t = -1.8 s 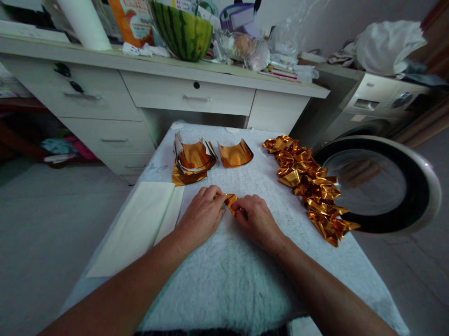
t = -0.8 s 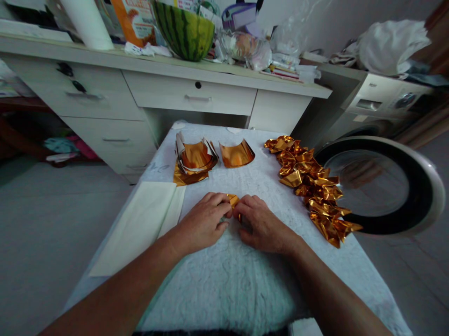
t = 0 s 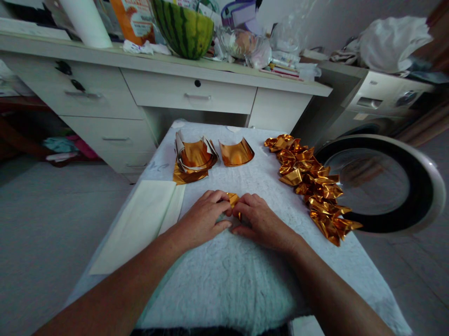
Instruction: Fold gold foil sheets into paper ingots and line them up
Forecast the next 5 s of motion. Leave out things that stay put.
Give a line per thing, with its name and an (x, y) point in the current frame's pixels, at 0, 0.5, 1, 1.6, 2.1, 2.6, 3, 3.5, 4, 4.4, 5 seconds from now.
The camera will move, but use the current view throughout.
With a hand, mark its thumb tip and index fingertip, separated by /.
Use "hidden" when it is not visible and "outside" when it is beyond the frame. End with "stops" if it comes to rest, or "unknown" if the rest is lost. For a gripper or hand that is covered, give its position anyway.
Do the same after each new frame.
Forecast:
left hand: (229, 223)/(231, 218) (226, 221)/(230, 221) (226, 226)/(233, 225) (230, 214)/(230, 220) stops
right hand: (233, 231)/(232, 219) (234, 221)/(233, 220) (241, 225)/(237, 224) (242, 220)/(239, 216) (239, 219)/(236, 215) (240, 218)/(234, 217) (240, 214)/(234, 217) (239, 217)/(234, 216) (244, 214)/(236, 219) (240, 222)/(238, 222) (239, 220)/(240, 223)

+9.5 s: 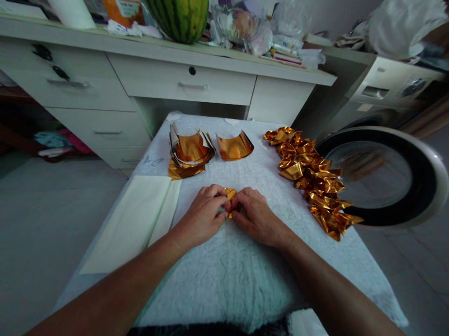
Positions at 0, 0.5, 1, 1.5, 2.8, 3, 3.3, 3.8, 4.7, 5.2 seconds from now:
right hand: (235, 213)/(232, 211) (231, 213)/(231, 210) (235, 214)/(232, 211) (233, 213)/(232, 211) (241, 221)/(233, 213) (238, 221)/(232, 212) (234, 218)/(231, 215) (234, 214)/(229, 211) (250, 210)/(246, 215) (247, 211)/(243, 213)

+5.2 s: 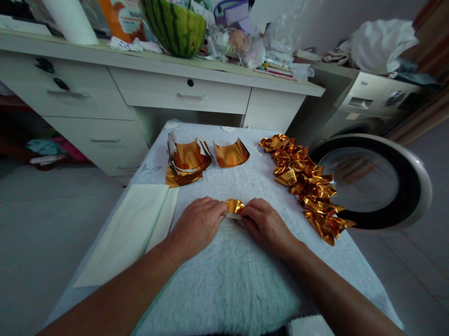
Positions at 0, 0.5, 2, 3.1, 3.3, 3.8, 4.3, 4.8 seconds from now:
folded gold foil ingot: (235, 208) (234, 208) (233, 210) (231, 209) (230, 209) (226, 209) stops
left hand: (221, 214)/(223, 219) (224, 215)/(225, 216) (222, 210)/(216, 216) (219, 209)/(214, 218) (218, 209)/(216, 210) (217, 211)/(228, 209) stops
right hand: (244, 218)/(240, 219) (245, 213)/(241, 216) (244, 206)/(247, 214) (241, 206)/(249, 213) (241, 207)/(248, 210) (236, 210)/(235, 215) (225, 209)/(234, 210) (225, 210)/(234, 209)

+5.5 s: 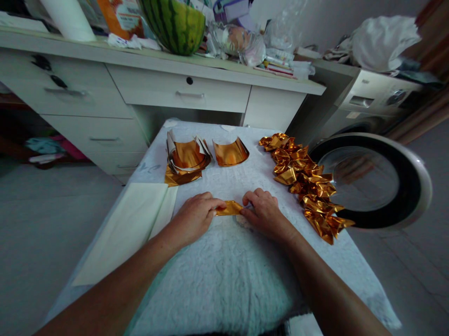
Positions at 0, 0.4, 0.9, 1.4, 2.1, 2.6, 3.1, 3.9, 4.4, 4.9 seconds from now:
left hand: (214, 209)/(226, 208) (214, 209)/(226, 209) (222, 217)/(227, 209) (224, 211)/(228, 207) (218, 206)/(225, 203) (216, 202)/(223, 200) (214, 202)/(222, 197) (212, 202)/(219, 195) (216, 206)/(223, 200) (215, 205)/(222, 198)
right hand: (243, 209)/(243, 206) (251, 208)/(246, 210) (238, 216)/(235, 210) (235, 210)/(235, 211) (235, 206)/(237, 209) (239, 207)/(235, 206) stops

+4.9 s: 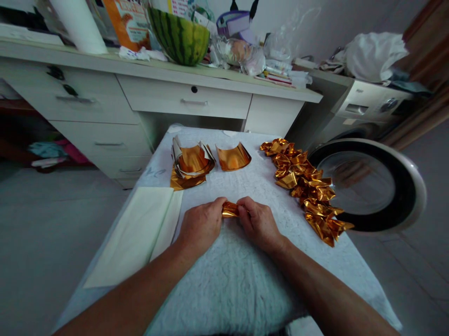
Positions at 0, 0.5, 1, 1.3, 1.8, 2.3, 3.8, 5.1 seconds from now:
folded gold foil ingot: (230, 210) (231, 208) (235, 210) (237, 207) (239, 209) (238, 212) (239, 210) (288, 167)
left hand: (219, 209)/(226, 202) (218, 209)/(225, 209) (222, 197)/(229, 202) (226, 204)/(229, 204) (227, 206)/(226, 203) (229, 210)/(227, 209) (224, 215)/(229, 216) (227, 216)/(235, 198)
right hand: (240, 208)/(236, 211) (239, 220)/(232, 202) (247, 206)/(247, 209) (252, 204)/(249, 205) (253, 213)/(250, 211) (251, 215)/(249, 210) (255, 208)/(249, 206) (298, 172)/(300, 170)

